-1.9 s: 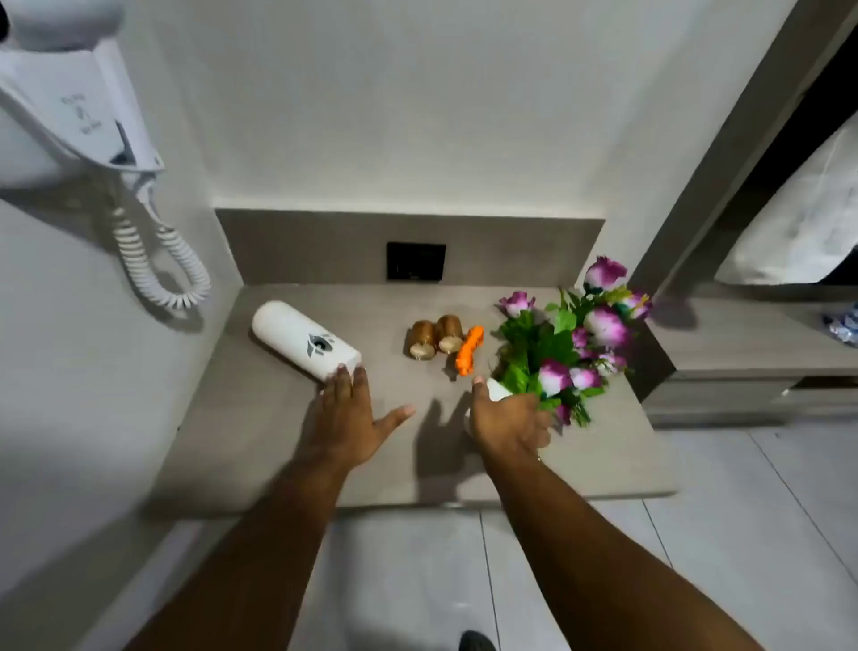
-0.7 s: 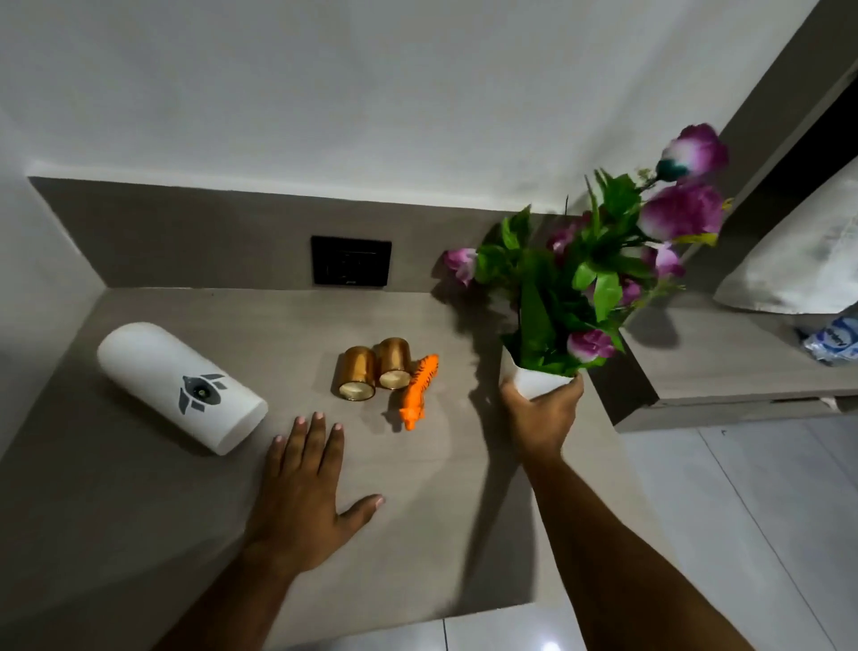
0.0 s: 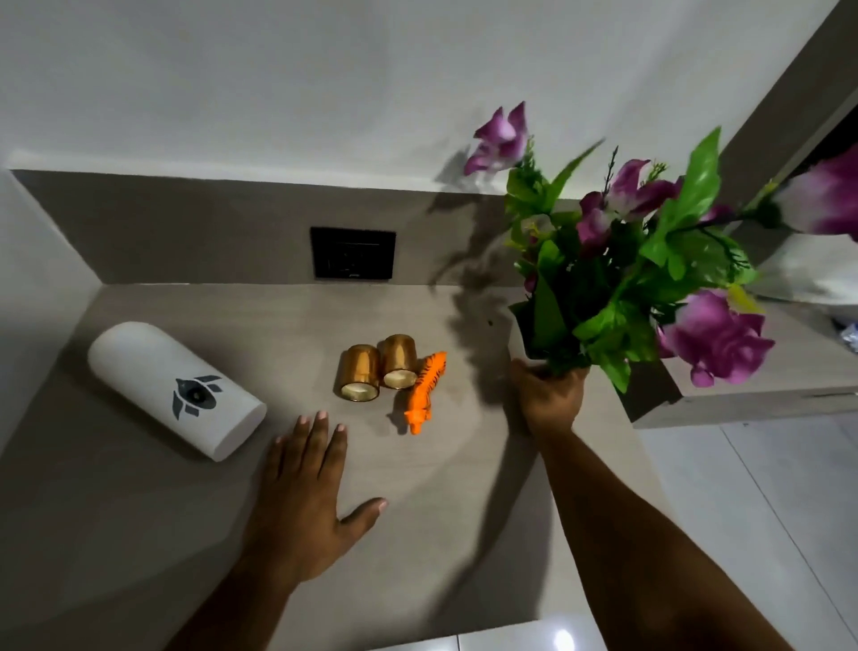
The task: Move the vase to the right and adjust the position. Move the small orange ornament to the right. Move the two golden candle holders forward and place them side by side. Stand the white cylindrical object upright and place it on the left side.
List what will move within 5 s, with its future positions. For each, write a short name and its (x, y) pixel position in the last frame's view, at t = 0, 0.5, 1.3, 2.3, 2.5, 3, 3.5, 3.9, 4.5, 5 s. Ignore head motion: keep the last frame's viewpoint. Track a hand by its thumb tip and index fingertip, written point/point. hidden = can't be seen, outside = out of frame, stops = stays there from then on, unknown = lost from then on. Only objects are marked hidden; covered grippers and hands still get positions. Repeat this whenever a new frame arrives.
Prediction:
orange toy tiger: (425, 392) (425, 392) (466, 335) (473, 327) stops
golden candle holder: (359, 373) (359, 373) (359, 373) (346, 362) (340, 359) (313, 309) (304, 305) stops
golden candle holder: (398, 361) (398, 361) (398, 361) (404, 347) (397, 336) (383, 309) stops
white cylindrical air freshener: (178, 389) (178, 389) (178, 389) (178, 389) (178, 389) (178, 389) (178, 389) (183, 399) (191, 389) (173, 328)
left hand: (381, 498)/(341, 431) (382, 498)/(342, 430) (381, 498)/(338, 432) (330, 393)/(341, 349) (338, 384)/(335, 335) (337, 321)/(309, 304) (318, 315)/(259, 280) (160, 425)/(175, 359) (141, 399)/(187, 357) (188, 381)/(145, 320)
right hand: (514, 367)/(546, 365) (506, 353)/(548, 347) (459, 328)/(465, 350) (368, 392)/(395, 366) (380, 367)/(389, 361) (362, 321)/(387, 302) (353, 331)/(397, 300) (331, 453)/(379, 386) stops

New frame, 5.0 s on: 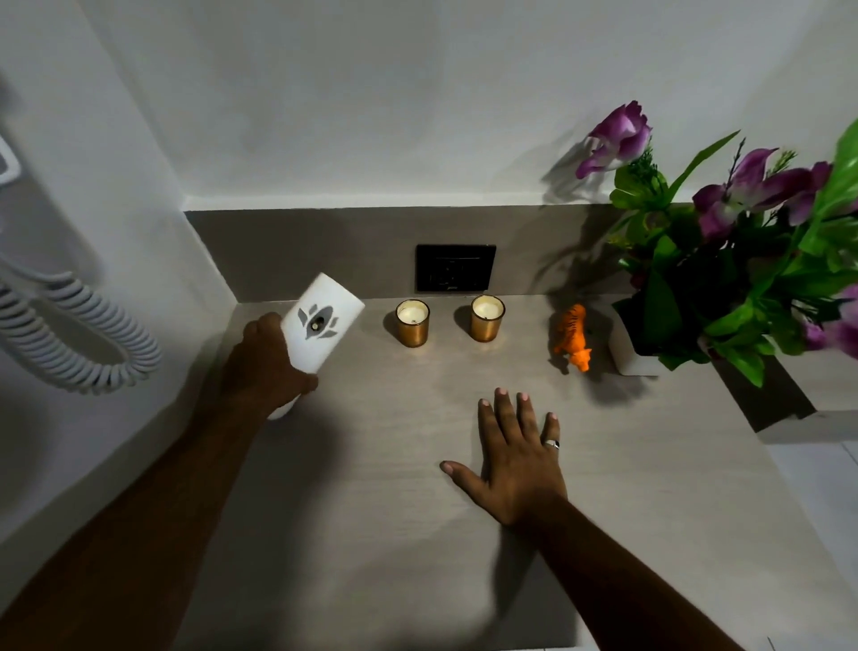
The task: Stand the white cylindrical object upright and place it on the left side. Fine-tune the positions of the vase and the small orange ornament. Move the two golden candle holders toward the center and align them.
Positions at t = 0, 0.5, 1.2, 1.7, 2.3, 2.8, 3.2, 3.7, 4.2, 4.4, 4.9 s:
white vase with purple flowers: (700, 282) (700, 282) (700, 282) (700, 282) (712, 259) stops
orange toy tiger: (575, 337) (575, 337) (575, 337) (575, 337) (575, 337) (575, 337) (569, 317) (570, 323) (569, 344) stops
golden candle holder: (485, 318) (485, 318) (485, 318) (485, 318) (485, 318) (485, 318) (485, 318) (485, 318) (486, 314) (491, 305) (494, 301)
white cylindrical air freshener: (307, 341) (261, 297) (257, 308) stops
left hand: (320, 388)/(284, 334) (311, 318)/(239, 307) (402, 451)/(360, 407) (453, 455)/(408, 400) (455, 454)/(409, 413) (454, 453)/(409, 408) (453, 454)/(409, 407) (455, 454)/(409, 401) (427, 329)/(396, 319) (428, 321)/(400, 319) (435, 354)/(384, 328)
right hand: (449, 456)/(485, 396) (448, 455)/(483, 395) (448, 457)/(488, 395) (602, 383)/(682, 377) (631, 314)/(684, 320) (585, 334)/(600, 338) (568, 321)/(574, 339) (564, 318)/(587, 329) (467, 321)/(500, 309) (475, 310)/(504, 304) (459, 366)/(501, 331)

